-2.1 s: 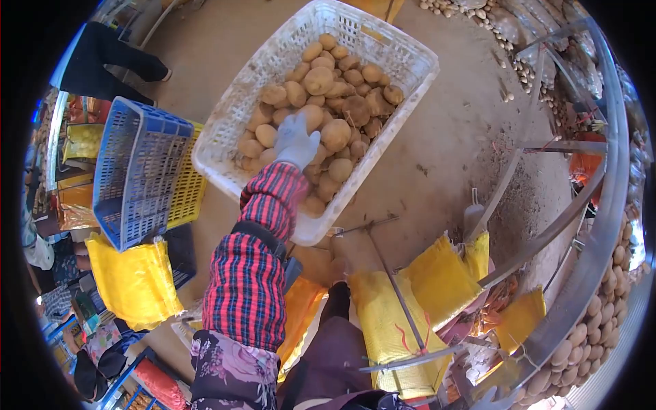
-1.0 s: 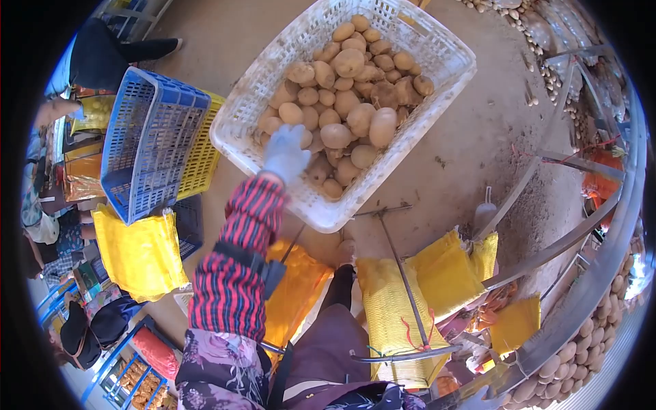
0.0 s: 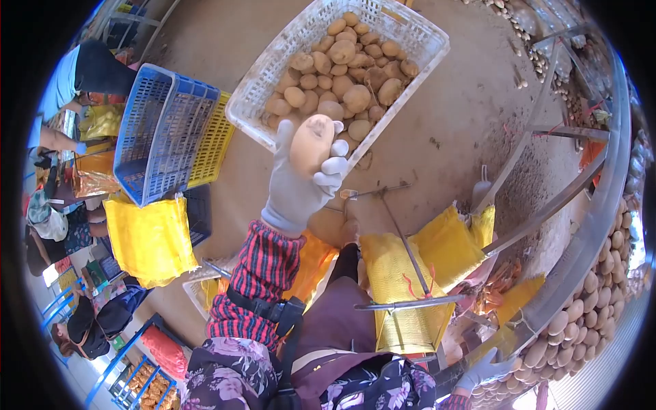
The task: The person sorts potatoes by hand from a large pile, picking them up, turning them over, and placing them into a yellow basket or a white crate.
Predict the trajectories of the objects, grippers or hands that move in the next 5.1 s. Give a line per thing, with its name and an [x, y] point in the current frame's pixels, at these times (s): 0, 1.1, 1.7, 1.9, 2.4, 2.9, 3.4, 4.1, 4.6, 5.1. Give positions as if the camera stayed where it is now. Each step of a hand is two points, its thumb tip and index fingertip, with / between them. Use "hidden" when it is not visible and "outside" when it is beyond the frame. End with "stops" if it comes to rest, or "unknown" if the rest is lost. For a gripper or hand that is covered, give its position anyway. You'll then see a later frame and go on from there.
large spotted potato: [330, 110] [330, 110] [330, 110] [338, 112] [349, 111] [344, 183] [252, 321] hidden hidden hidden
pale oval potato: [359, 130] [359, 130] [359, 130] [359, 130] [359, 130] hidden hidden hidden [329, 130] [309, 168]
left hand: [281, 122]/[340, 121] [311, 141]/[308, 127] [313, 99]/[289, 94] [334, 123]/[333, 101] [329, 108]/[355, 103] [297, 160]/[353, 151] [240, 303]/[248, 301] [362, 143]/[367, 122] [304, 119]/[337, 104] [294, 161]/[311, 154]

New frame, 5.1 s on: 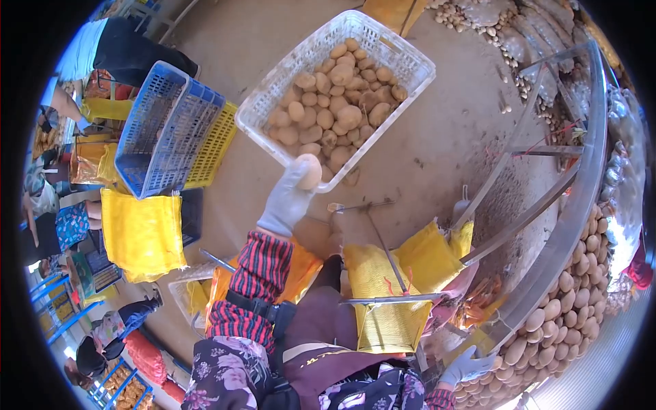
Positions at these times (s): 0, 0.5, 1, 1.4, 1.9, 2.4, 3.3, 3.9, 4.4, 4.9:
large brown potato: hidden hidden hidden hidden hidden [489, 392] outside outside outside outside
left hand: [297, 162]/[311, 159] [308, 178]/[285, 153] [350, 291]/[351, 274] outside/[462, 405] [483, 402]/[496, 397] [481, 398]/[492, 387] outside outside [485, 409]/outside [466, 408]/outside
right hand: [476, 349]/[495, 352] [476, 347]/[495, 350] [473, 358]/[491, 356] [438, 407]/[455, 401] outside [478, 405]/[489, 403] outside outside outside outside

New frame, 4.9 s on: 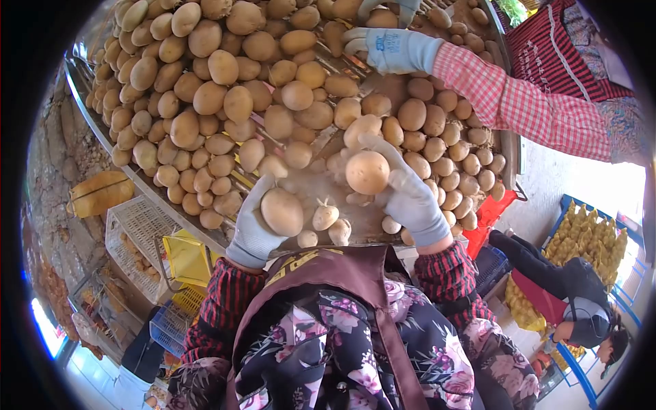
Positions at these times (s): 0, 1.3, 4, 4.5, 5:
large brown potato: [282, 211] [228, 254] hidden hidden hidden
round tan potato: [367, 172] [305, 217] [306, 228] [274, 269] [284, 256]
left hand: [266, 176]/[287, 184] [201, 244]/[214, 232] [275, 207]/[311, 195] [264, 249]/[278, 247] [279, 235]/[293, 227]
right hand: [381, 176]/[359, 146] [304, 206]/[286, 197] [300, 248]/[294, 207] [403, 197]/[404, 172] [338, 225]/[322, 210]

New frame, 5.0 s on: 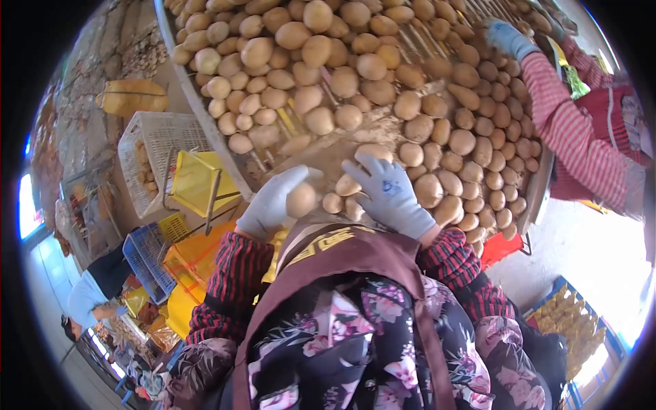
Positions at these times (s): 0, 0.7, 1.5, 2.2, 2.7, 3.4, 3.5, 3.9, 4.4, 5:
round tan potato: [300, 200] [230, 206] [261, 205] [205, 181] hidden hidden hidden hidden hidden hidden
reddish tan potato: hidden hidden hidden hidden [290, 27] [395, 89] [407, 95] [310, 118] [327, 135] [347, 154]
left hand: [307, 175]/[321, 177] [240, 234]/[235, 166] [268, 241]/[275, 168] [197, 181]/[205, 170] [288, 49]/[284, 15] [392, 108]/[401, 61] [402, 118]/[414, 70] [311, 135]/[331, 111] [276, 87]/[272, 55] [371, 136]/[392, 119]
right hand: [363, 193]/[354, 173] [351, 198]/[342, 178] [288, 192]/[279, 168] [404, 181]/[398, 169] [399, 75]/[407, 52] [396, 97]/[404, 79] [401, 98]/[412, 75] [382, 128]/[382, 112] [280, 99]/[272, 69] [491, 174]/[468, 136]

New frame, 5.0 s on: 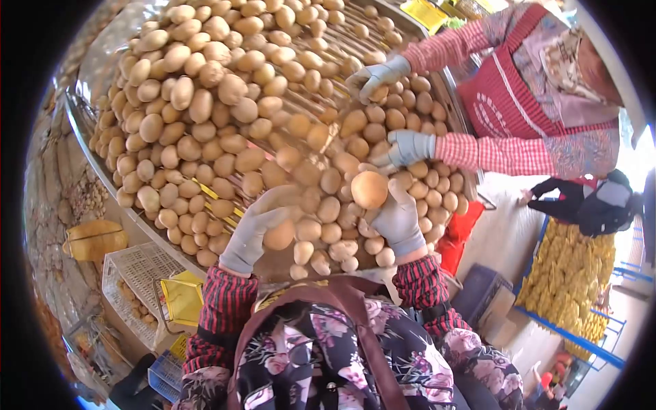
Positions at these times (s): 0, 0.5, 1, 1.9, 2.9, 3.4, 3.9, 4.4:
reddish tan potato: [278, 234] [327, 229] [322, 236] [233, 244] hidden hidden hidden hidden
round golden potato: [369, 190] [368, 189] [345, 196] [227, 208] hidden hidden hidden hidden
oval tan potato: hidden hidden hidden [256, 97] [249, 236] [281, 200] [310, 169] [335, 159]
left hand: [286, 212]/[298, 189] [337, 201]/[350, 185] [321, 193]/[349, 200] [199, 211]/[239, 202] [198, 255]/[211, 237] [97, 294]/[95, 283] [285, 149]/[317, 148] [352, 171]/[334, 134]
right hand: [392, 184]/[363, 164] [382, 169]/[358, 166] [347, 228]/[332, 172] [260, 88]/[256, 82] [236, 239]/[231, 212] [300, 195]/[293, 182] [363, 187]/[359, 163] [320, 168]/[327, 132]

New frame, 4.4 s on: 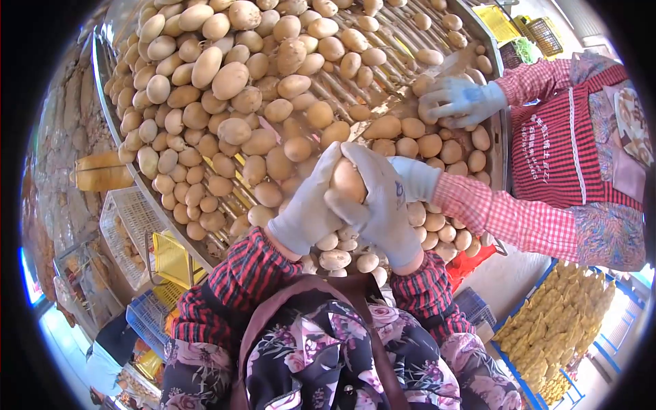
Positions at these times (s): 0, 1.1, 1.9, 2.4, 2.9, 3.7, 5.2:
oval tan potato: [348, 182] [197, 207] [195, 189] [171, 231] hidden hidden hidden
oval tan potato: hidden [215, 156] [224, 97] [272, 187] [254, 220] [220, 204] [284, 254]
oblong tan potato: hidden hidden hidden hidden hidden [227, 114] [301, 226]
left hand: [366, 198]/[357, 147] [202, 196]/[216, 162] [179, 162]/[203, 149] [186, 212]/[175, 205] [160, 271]/[164, 261] [201, 189]/[228, 174] [274, 216]/[305, 195]
right hand: [326, 194]/[348, 147] [213, 167]/[212, 136] [212, 112]/[224, 85] [277, 151]/[255, 161] [275, 184]/[244, 193] [238, 132]/[230, 105] [292, 227]/[289, 192]

